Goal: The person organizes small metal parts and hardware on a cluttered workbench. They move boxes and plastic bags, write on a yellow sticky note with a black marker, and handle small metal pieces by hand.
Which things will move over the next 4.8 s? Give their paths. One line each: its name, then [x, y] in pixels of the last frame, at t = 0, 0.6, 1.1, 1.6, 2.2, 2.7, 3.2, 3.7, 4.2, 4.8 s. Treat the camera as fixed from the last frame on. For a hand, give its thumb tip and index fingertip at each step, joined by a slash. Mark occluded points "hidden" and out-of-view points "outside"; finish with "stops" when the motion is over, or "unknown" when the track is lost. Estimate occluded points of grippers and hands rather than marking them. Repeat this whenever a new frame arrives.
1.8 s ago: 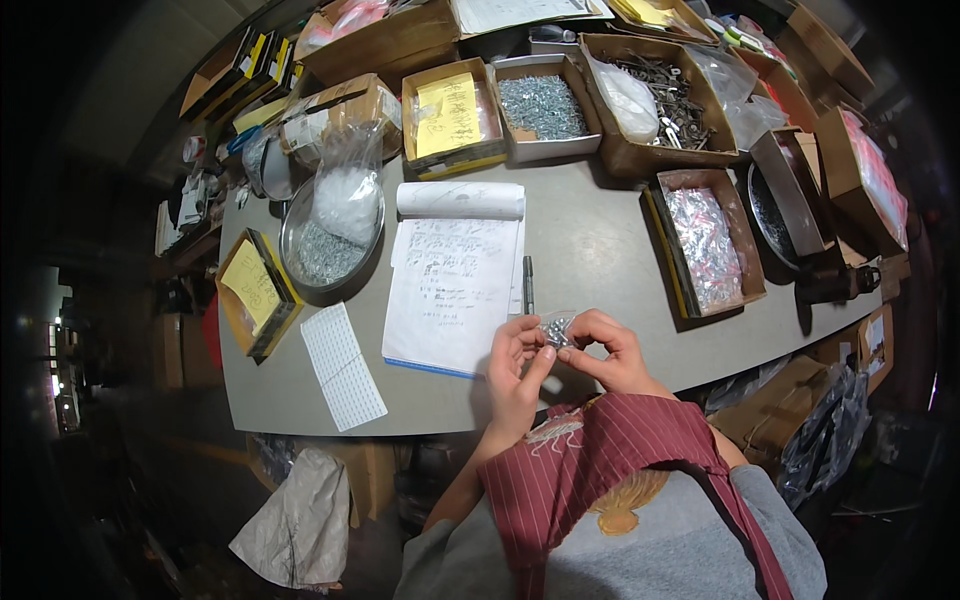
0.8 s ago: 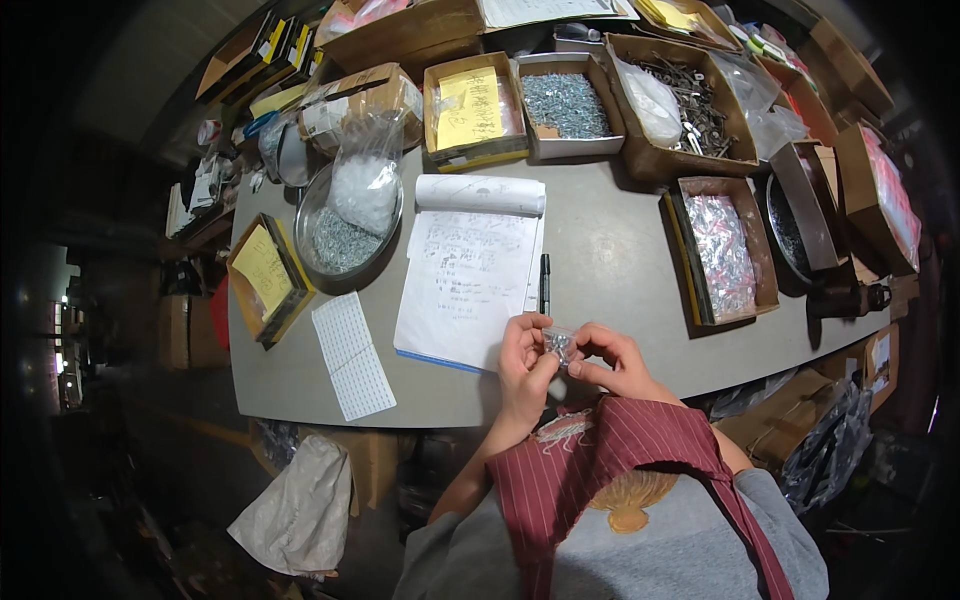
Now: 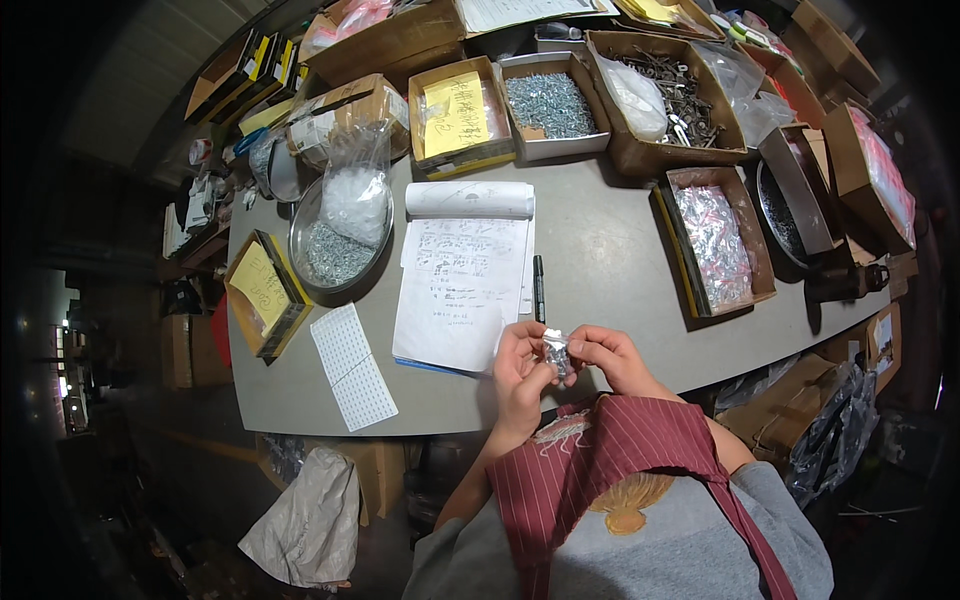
left hand: [549, 364]/[543, 328] [559, 359]/[545, 325] [549, 355]/[545, 330] [546, 359]/[543, 332] [557, 359]/[548, 334] [558, 357]/[553, 335] [553, 362]/[554, 343] stops

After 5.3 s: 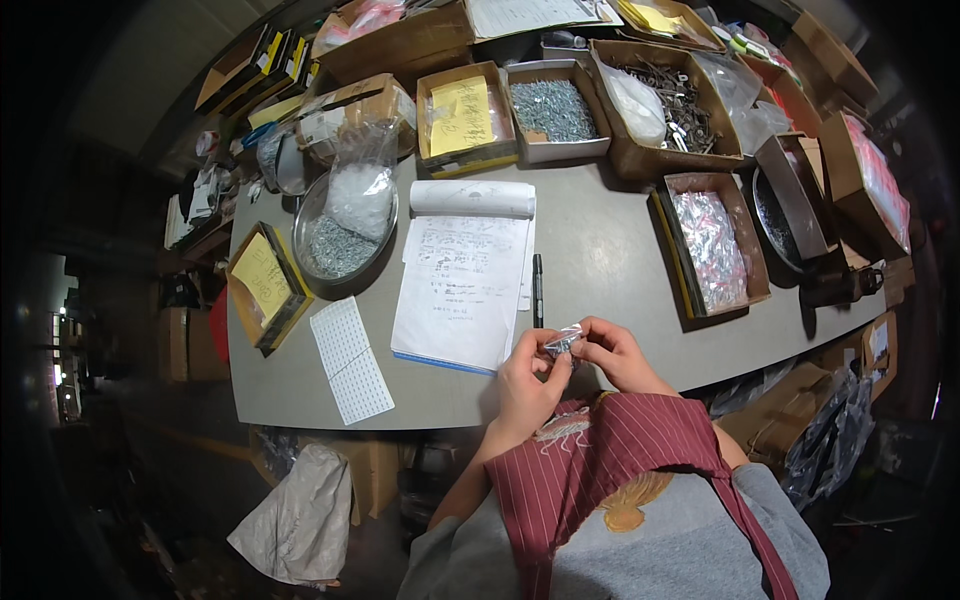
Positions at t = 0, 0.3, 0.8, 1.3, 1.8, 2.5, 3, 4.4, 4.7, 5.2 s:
small clear bag of screws: [561, 342] [564, 341] [423, 298] [274, 273] [274, 273] [274, 273] [274, 273] hidden hidden hidden
black marker: [538, 289] [538, 289] [538, 289] [538, 289] [538, 289] [538, 289] [538, 289] [580, 264] [594, 266] [604, 258]
left hand: [565, 354]/[555, 339] [566, 354]/[559, 337] [417, 298]/[415, 291] [353, 289]/[345, 277] [413, 291]/[415, 277] [453, 281]/[444, 249] [456, 296]/[461, 259] [481, 305]/[455, 275] [503, 322]/[475, 290] [466, 297]/[442, 274]
right hand: [575, 346]/[573, 346] [577, 343]/[573, 341] [594, 317]/[591, 319] [614, 318]/[613, 310] [601, 329]/[599, 321] [602, 325]/[600, 320] [605, 323]/[601, 319] [582, 278]/[593, 277] [595, 283]/[602, 277] [615, 249]/[617, 234]

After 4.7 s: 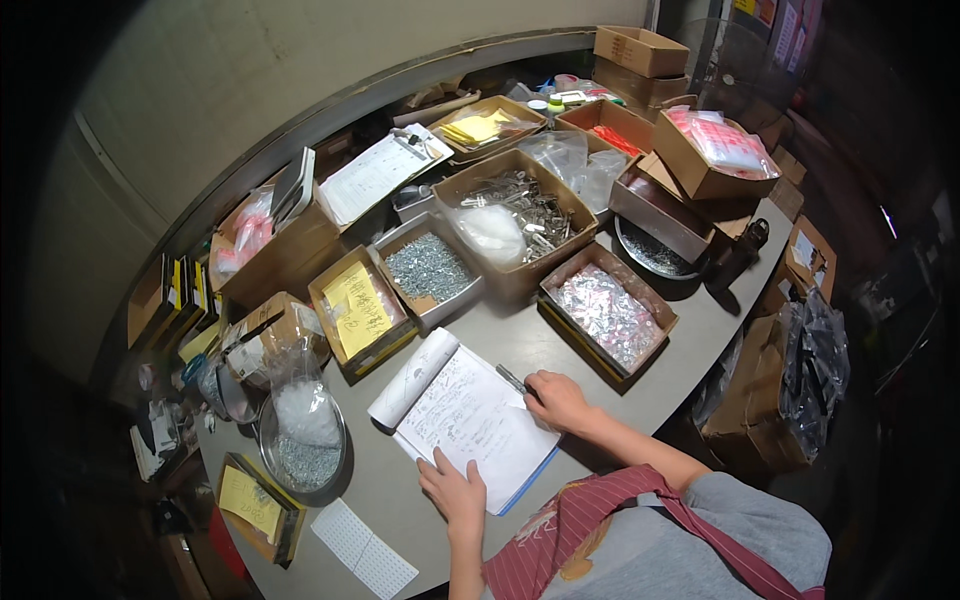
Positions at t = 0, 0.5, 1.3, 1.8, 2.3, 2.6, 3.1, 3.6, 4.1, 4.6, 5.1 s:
black marker: [519, 385] [521, 379] [556, 350] stops
left hand: [470, 467]/[434, 452] [430, 461]/[401, 451] [406, 459]/[391, 455] [405, 460]/[386, 459] [406, 463]/[388, 463] [405, 466]/[386, 464] [403, 464]/[386, 461] [406, 469]/[387, 465] [405, 472]/[387, 467] stops
right hand: [528, 397]/[531, 388] [528, 366]/[524, 351] [440, 190]/[427, 190] [436, 192]/[426, 195] [434, 206]/[436, 206] [436, 207]/[431, 204] [411, 187]/[428, 192] [434, 177]/[416, 172] [426, 200]/[412, 197] [422, 207]/[418, 207] [418, 218]/[409, 215]

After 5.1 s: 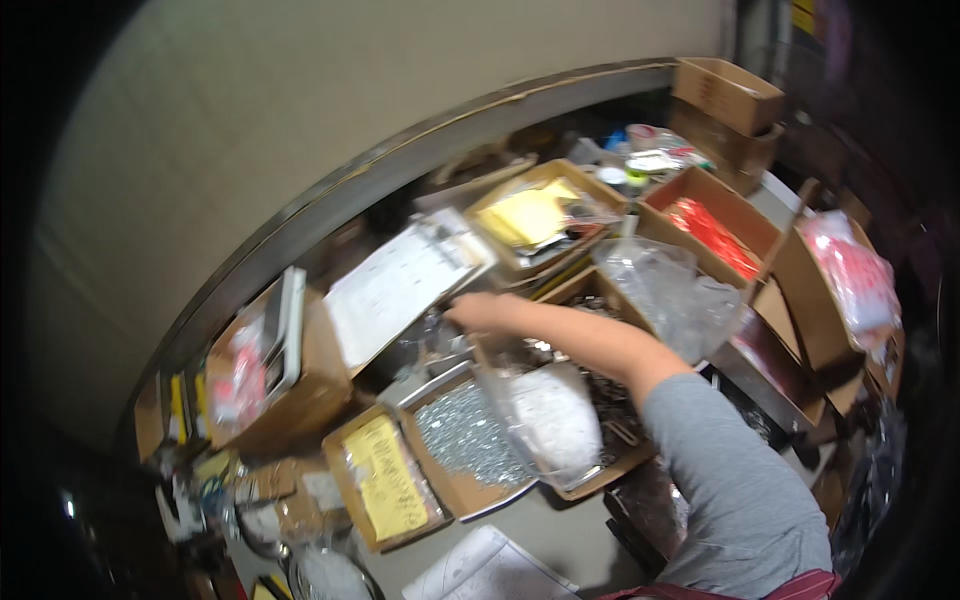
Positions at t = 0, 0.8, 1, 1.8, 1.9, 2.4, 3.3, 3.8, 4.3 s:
white notepad with blue edge: [487, 571] [487, 571] [487, 571] [487, 571] [511, 590] outside stops
slim black pen: hidden hidden hidden [558, 486] [566, 574] outside [493, 572] [501, 580] [499, 586]
left hand: outside outside/[418, 599] outside outside outside outside outside stops
right hand: [465, 330]/[454, 322] [470, 318]/[468, 310] [469, 321]/[473, 310] [538, 524]/[546, 512] [554, 599]/[557, 589] outside [462, 581]/[470, 576] [468, 584]/[489, 586] [465, 589]/[485, 590]

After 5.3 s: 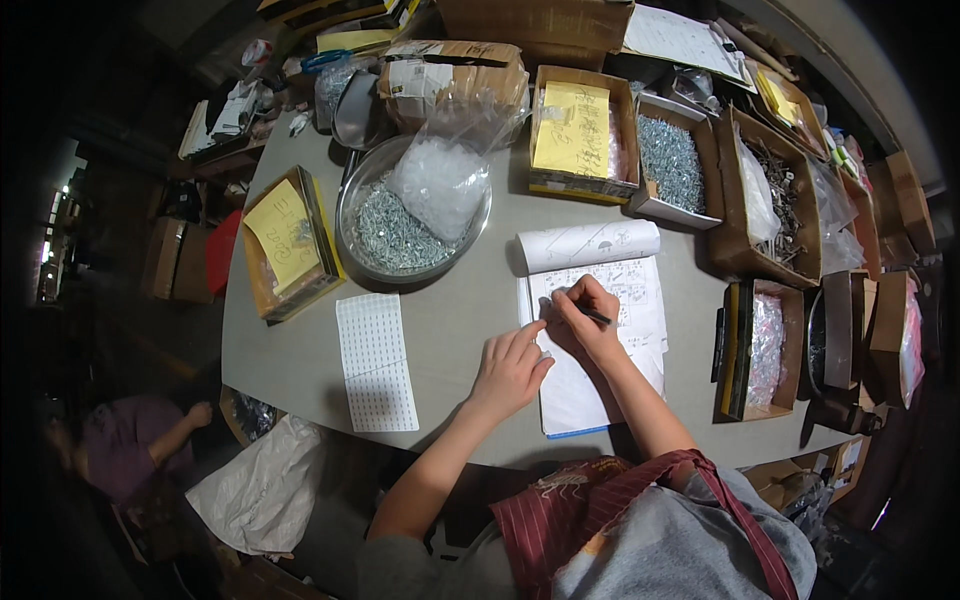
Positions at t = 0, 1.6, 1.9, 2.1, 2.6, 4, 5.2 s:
slim black pen: [590, 312] [588, 310] [589, 311] [602, 305] [610, 287] [674, 374] [671, 361]
right hand: [559, 296]/[572, 304] [560, 295]/[576, 308] [561, 296]/[576, 309] [572, 288]/[584, 304] [584, 268]/[595, 286] [653, 376]/[656, 368] [666, 342]/[656, 345]

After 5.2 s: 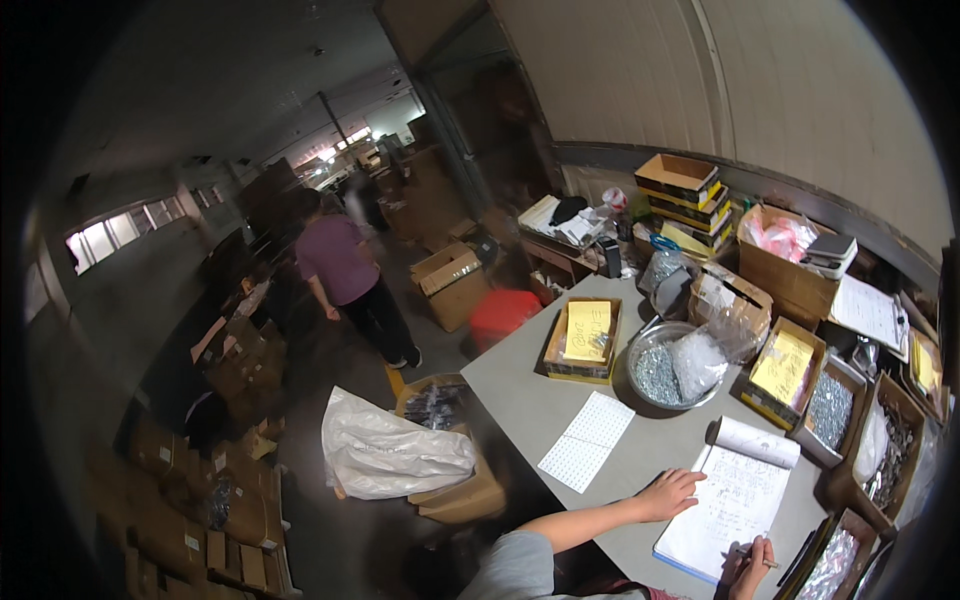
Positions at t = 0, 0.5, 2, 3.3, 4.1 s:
slim black pen: [759, 559] hidden [735, 553] [732, 563] [752, 572]
left hand: [693, 502]/[689, 493] [695, 500]/[694, 488] [700, 526]/[705, 521] [702, 557]/[698, 566] [726, 511]/[729, 491]
right hand: [764, 542]/[756, 544] [753, 551]/[762, 540] [735, 537]/[728, 528] [748, 540]/[710, 549] [745, 567]/[748, 567]

